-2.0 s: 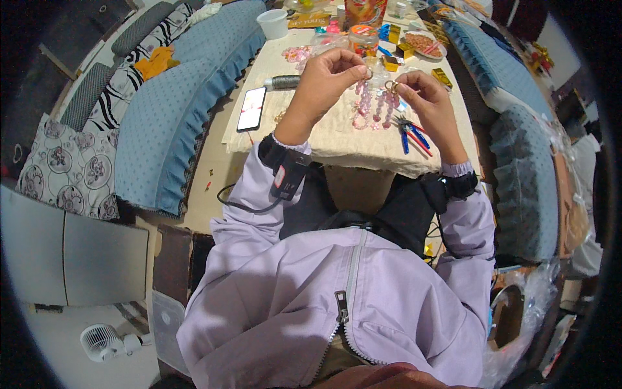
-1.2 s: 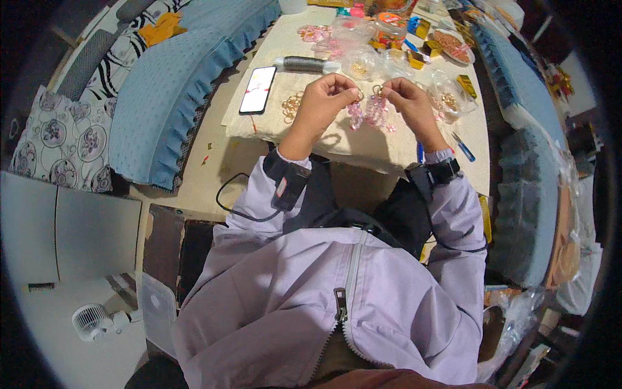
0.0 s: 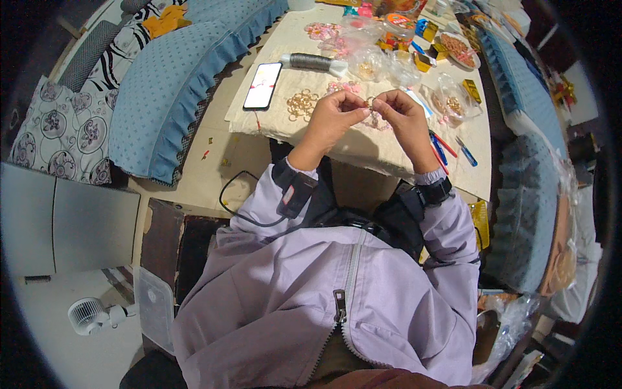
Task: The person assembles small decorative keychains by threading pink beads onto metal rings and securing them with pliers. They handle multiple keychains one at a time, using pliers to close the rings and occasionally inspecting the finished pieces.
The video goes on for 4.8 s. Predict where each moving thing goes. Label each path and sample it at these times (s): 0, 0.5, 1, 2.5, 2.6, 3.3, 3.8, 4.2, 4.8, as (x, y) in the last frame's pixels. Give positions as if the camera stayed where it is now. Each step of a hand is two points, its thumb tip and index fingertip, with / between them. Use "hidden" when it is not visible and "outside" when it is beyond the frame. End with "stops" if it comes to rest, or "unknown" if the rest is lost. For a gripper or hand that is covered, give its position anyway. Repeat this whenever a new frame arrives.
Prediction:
pink beaded keychain with gold rings: (374, 117) (374, 119) (377, 117) (369, 119) (369, 120) (370, 126) (371, 130) stops
left hand: (367, 113)/(365, 106) (367, 111)/(368, 107) (370, 112)/(368, 108) (370, 116)/(368, 109) (371, 118)/(368, 111) (372, 121)/(369, 113) (371, 123)/(369, 121) (366, 125)/(366, 124) (367, 126)/(367, 123)
right hand: (376, 101)/(376, 104) (379, 106)/(380, 107) (381, 109)/(382, 108) (379, 114)/(377, 116) (380, 116)/(379, 118) (378, 120)/(380, 123) (376, 119)/(377, 123) (369, 126)/(372, 128) (374, 122)/(374, 124)

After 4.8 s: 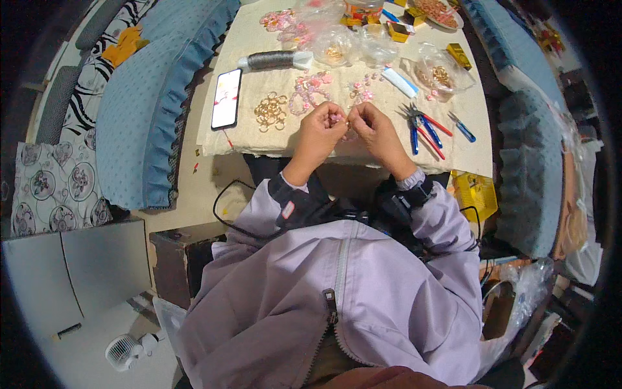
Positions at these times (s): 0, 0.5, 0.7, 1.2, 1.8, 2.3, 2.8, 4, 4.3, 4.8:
red-handled pliers: (426, 124) (423, 125) (423, 124) (381, 124) (378, 127) (378, 130) (383, 133) stops
left hand: (346, 122)/(345, 118) (343, 121)/(340, 115) (343, 117)/(342, 112) (345, 117)/(343, 110) (345, 117)/(344, 109) (348, 118)/(347, 111) (349, 118)/(351, 121) (351, 121)/(346, 132) stops
right hand: (352, 116)/(353, 117) (425, 142)/(436, 118) (428, 139)/(436, 117) (398, 146)/(392, 115) (396, 149)/(392, 119) (397, 152)/(391, 121) (395, 156)/(390, 130) (397, 161)/(390, 130) stops

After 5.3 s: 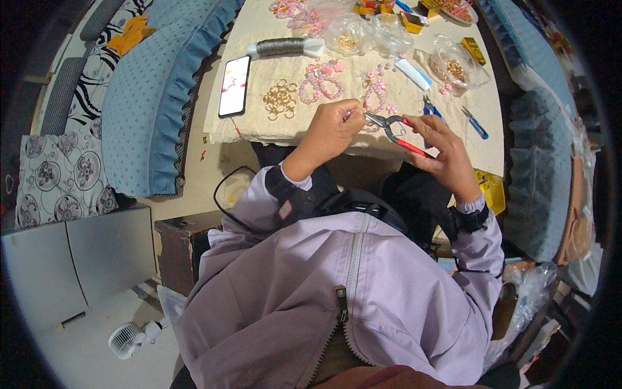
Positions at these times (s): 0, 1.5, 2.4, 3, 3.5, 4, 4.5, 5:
pink beaded keychain with gold rings: (369, 124) (369, 118) (381, 109) (390, 108) (391, 98) (381, 98) (385, 83) (387, 91)
red-handled pliers: (395, 129) (420, 104) (449, 112) stops
left hand: (360, 112)/(354, 123) (361, 102)/(363, 117) (374, 93)/(378, 104) (383, 96)/(390, 105) (381, 87)/(390, 91) (383, 74)/(382, 73) (383, 57)/(381, 56) (389, 65)/(385, 61)
right hand: (415, 156)/(410, 117) (423, 115)/(430, 95) (392, 105)/(394, 95) (394, 100)/(400, 91) (399, 85)/(405, 77) (397, 78)/(400, 69) (397, 77)/(403, 71) (396, 70)/(398, 71)

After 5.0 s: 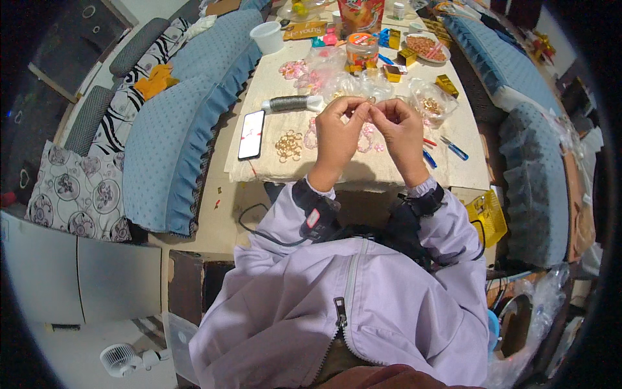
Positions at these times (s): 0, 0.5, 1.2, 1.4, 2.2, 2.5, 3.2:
left hand: (366, 106)/(363, 105) (369, 109)/(367, 105) (371, 113)/(367, 110) (372, 114)/(367, 111) (372, 114)/(372, 111) (372, 119)/(373, 117) (369, 121)/(370, 119)
right hand: (372, 110)/(375, 111) (375, 114)/(381, 113) (376, 113)/(377, 115) (374, 115)/(377, 116) (377, 122)/(381, 118) (378, 115)/(377, 110) (382, 119)/(384, 113)

